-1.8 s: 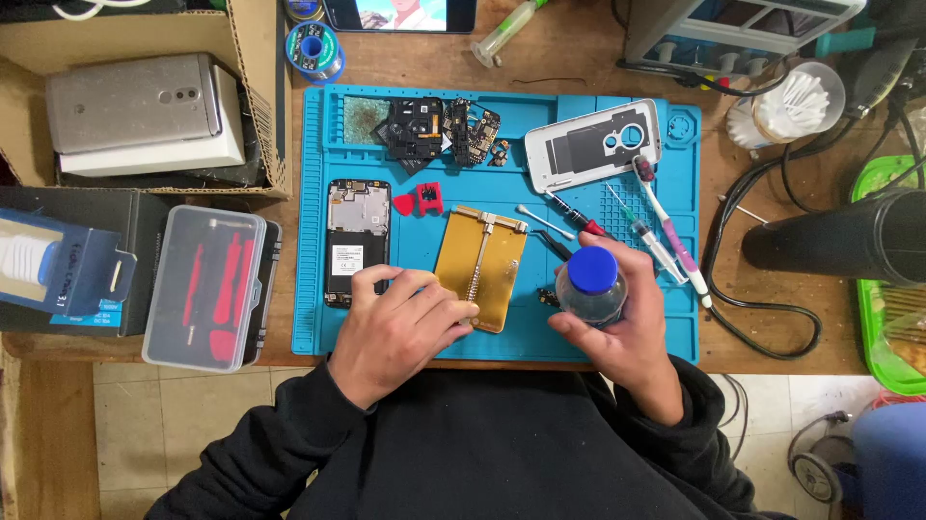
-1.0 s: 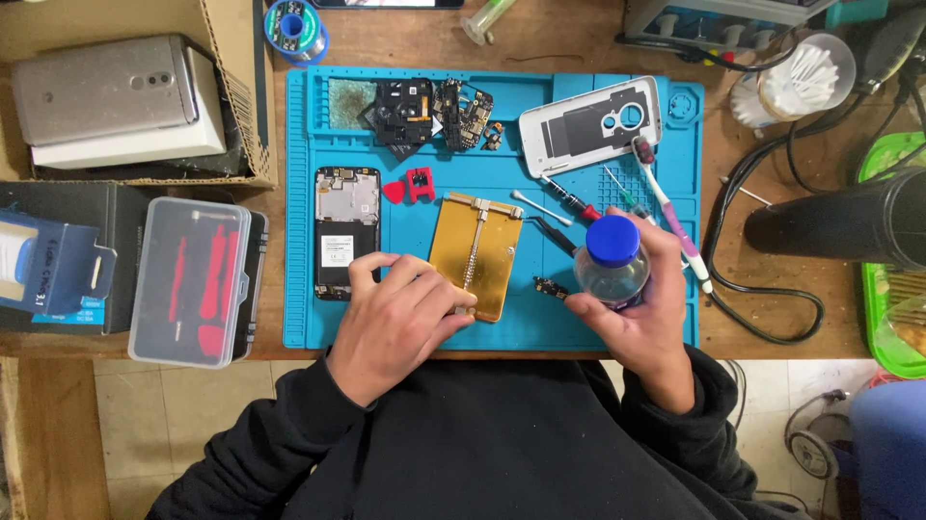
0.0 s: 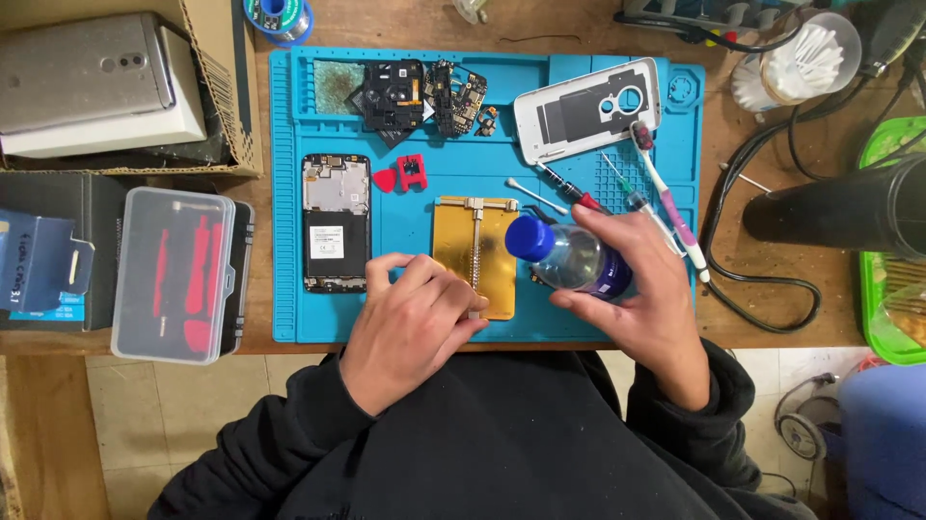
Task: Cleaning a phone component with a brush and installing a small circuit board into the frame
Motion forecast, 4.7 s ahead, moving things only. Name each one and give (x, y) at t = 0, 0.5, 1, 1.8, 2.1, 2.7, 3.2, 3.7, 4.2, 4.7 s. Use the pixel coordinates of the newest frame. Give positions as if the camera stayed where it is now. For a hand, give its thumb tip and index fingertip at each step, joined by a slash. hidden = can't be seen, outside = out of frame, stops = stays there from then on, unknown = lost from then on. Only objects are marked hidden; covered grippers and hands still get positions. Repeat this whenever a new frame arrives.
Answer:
clear plastic bottle with blue flip cap: (570, 259) (539, 274) (545, 284) (578, 298) (585, 290) (587, 298) (584, 300) (585, 298) (589, 285) (591, 250)
left hand: (485, 317)/(467, 314) (504, 282)/(499, 221) (504, 295)/(503, 241) (534, 266)/(496, 228) (452, 282)/(446, 270) (427, 348)/(391, 350) (423, 341)/(392, 343) stops
right hand: (549, 294)/(580, 207) (529, 321)/(536, 229) (542, 331)/(538, 246) (592, 344)/(568, 254) (592, 336)/(595, 260) (592, 342)/(598, 268) (590, 345)/(598, 272) (591, 342)/(601, 268) (590, 333)/(606, 255) (584, 295)/(606, 220)

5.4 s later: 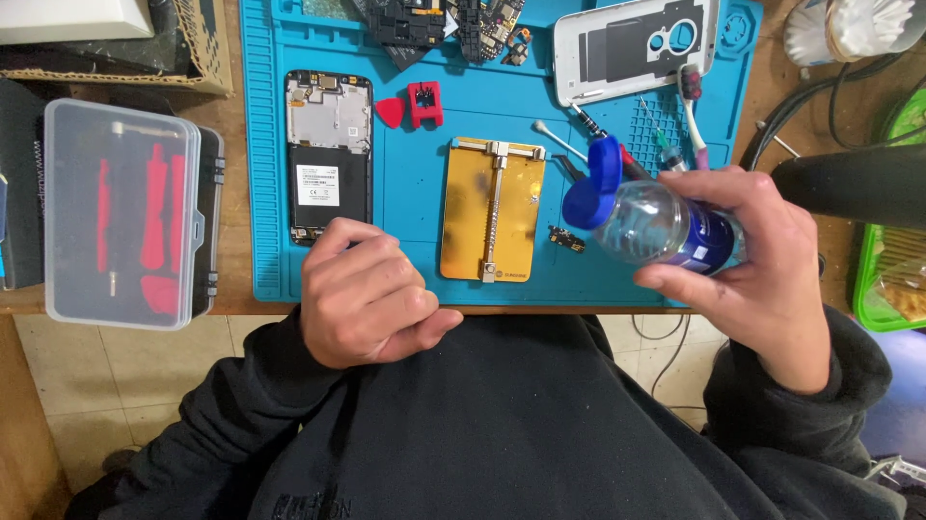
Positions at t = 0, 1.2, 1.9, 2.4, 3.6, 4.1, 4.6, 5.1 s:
clear plastic bottle with blue flip cap: (653, 225) (591, 236) (604, 221) (603, 223) (633, 240) (540, 334) (553, 292) outside
left hand: (459, 314)/(416, 311) (406, 354)/(404, 318) (412, 341)/(408, 315) (415, 338)/(407, 313) (412, 332)/(405, 316) (556, 404)/(544, 312) (563, 343)/(585, 317) (506, 325)/(511, 299)
right hand: (638, 280)/(675, 183) (585, 289)/(611, 196) (593, 285)/(630, 178) (589, 289)/(627, 180) (627, 308)/(675, 189) (575, 380)/(534, 282) (542, 350)/(551, 237) outside

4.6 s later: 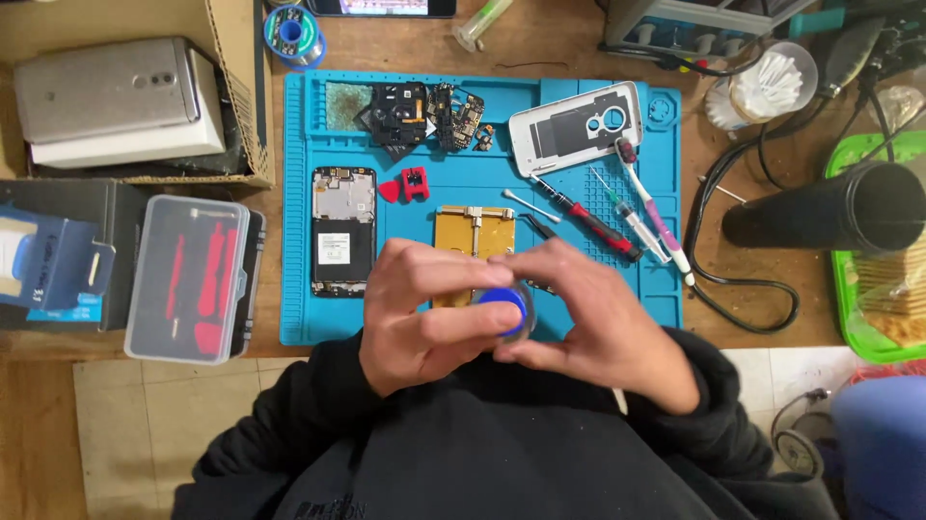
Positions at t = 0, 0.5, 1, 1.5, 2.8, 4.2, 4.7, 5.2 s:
clear plastic bottle with blue flip cap: (505, 311) (560, 25) (542, 4) (537, 6) hidden (516, 69) hidden hidden
gold circuit board holder with spring clamp: (475, 243) (475, 243) (475, 243) (475, 243) (475, 243) (475, 243) (475, 243) (475, 265)
pink and white toothbrush: (654, 212) hidden hidden hidden (649, 207) (634, 246) (604, 278) (595, 278)
left hand: (497, 338)/(509, 314) (457, 329)/(463, 311) (437, 359)/(460, 334) (454, 358)/(462, 331) (466, 350)/(439, 344) (461, 345)/(440, 342) (479, 322)/(466, 317) (482, 318)/(478, 285)
right hand: (498, 359)/(497, 266) (537, 45)/outside (533, 13)/outside (518, 22)/outside (658, 222)/(671, 229) (625, 270)/(665, 256) (603, 293)/(628, 280) (615, 291)/(613, 278)

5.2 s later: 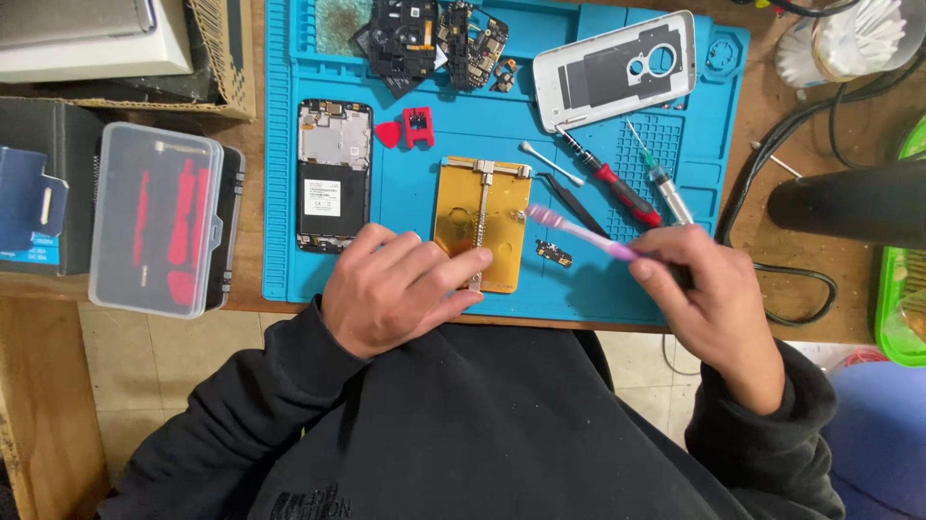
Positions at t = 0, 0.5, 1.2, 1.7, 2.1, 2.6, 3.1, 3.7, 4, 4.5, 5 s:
pink and white toothbrush: (615, 248) (591, 225) (587, 221) (583, 208) (580, 233) (518, 276) (530, 214) (518, 282) (564, 245) (567, 275) (595, 247)
left hand: (484, 285)/(482, 251) (487, 282)/(470, 227) (488, 280)/(466, 221) (488, 283)/(465, 221) (488, 280)/(462, 219) (444, 339)/(389, 230) (439, 314)/(394, 238) (435, 298)/(400, 245) (434, 295)/(401, 249) (438, 296)/(418, 255) (434, 296)/(419, 259)
right hand: (638, 266)/(636, 251) (599, 238)/(611, 230) (596, 234)/(604, 220) (588, 216)/(604, 211) (582, 246)/(596, 232) (538, 282)/(522, 273) (540, 223)/(577, 242) (530, 310)/(528, 291) (579, 268)/(576, 247) (583, 301)/(571, 278) (609, 273)/(598, 248)

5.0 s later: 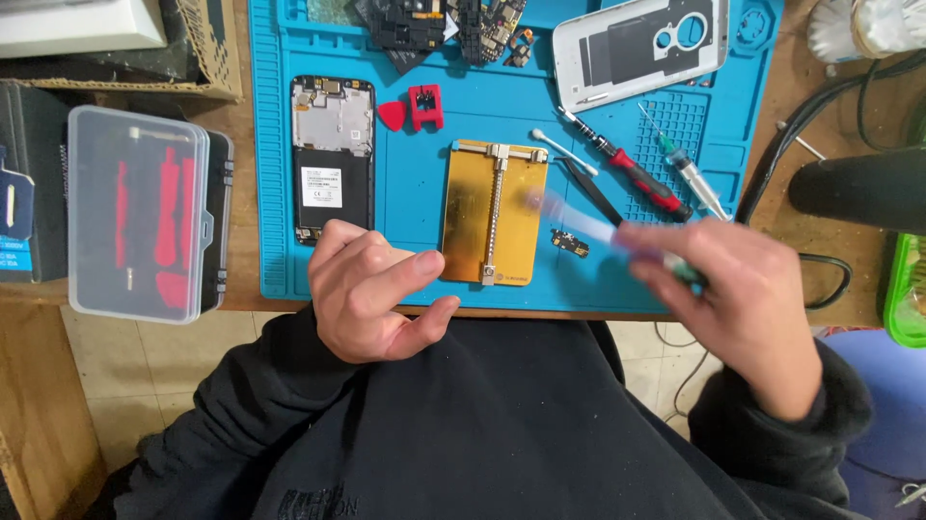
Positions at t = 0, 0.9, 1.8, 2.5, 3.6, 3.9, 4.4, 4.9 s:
pink and white toothbrush: (619, 240) (593, 229) (563, 236) (546, 228) (529, 282) (551, 240) (581, 229) (592, 292)
left hand: (451, 298)/(436, 260) (455, 299)/(441, 263) (452, 301)/(440, 264) (453, 301)/(442, 266) (450, 303)/(439, 270) (450, 304)/(437, 273) (463, 296)/(453, 264) (463, 295)/(459, 266)
right hand: (633, 267)/(623, 242) (610, 249)/(602, 222) (572, 253)/(582, 244) (560, 249)/(547, 241) (556, 300)/(536, 280) (561, 256)/(555, 248) (606, 258)/(586, 224) (608, 317)/(589, 292)

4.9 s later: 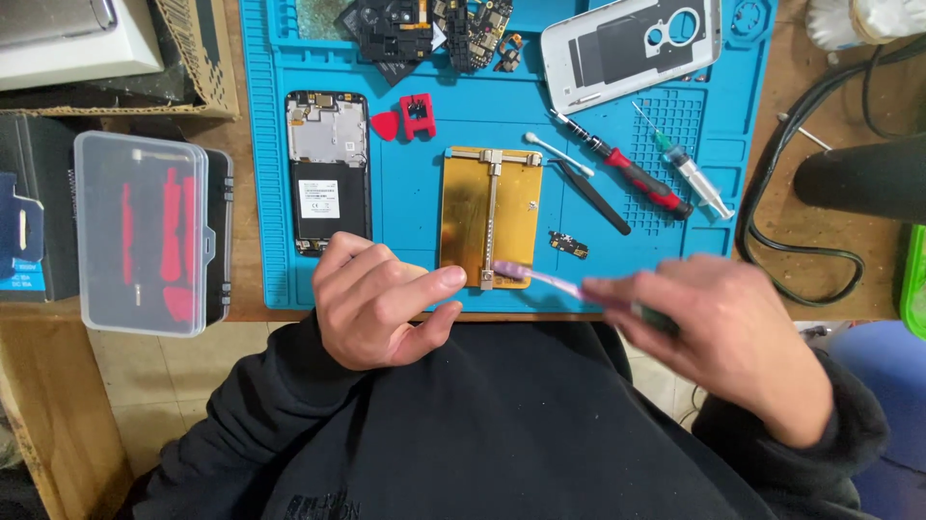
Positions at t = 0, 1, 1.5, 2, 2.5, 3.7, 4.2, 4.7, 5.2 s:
pink and white toothbrush: (590, 293) (559, 308) (561, 277) (565, 294) (625, 230) (608, 225) (609, 295) (623, 217) (608, 205)
left hand: (458, 301)/(451, 273) (458, 296)/(445, 266) (444, 302)/(435, 277) (444, 304)/(432, 278) (453, 349)/(417, 324) (496, 341)/(479, 326) (496, 338)/(476, 324) stops
right hand: (607, 318)/(587, 293) (583, 362)/(579, 317) (590, 323)/(601, 285) (608, 317)/(603, 291) (664, 249)/(692, 247) (614, 248)/(614, 227) (625, 317)/(613, 293) (634, 240)/(625, 217) (615, 220)/(619, 205)

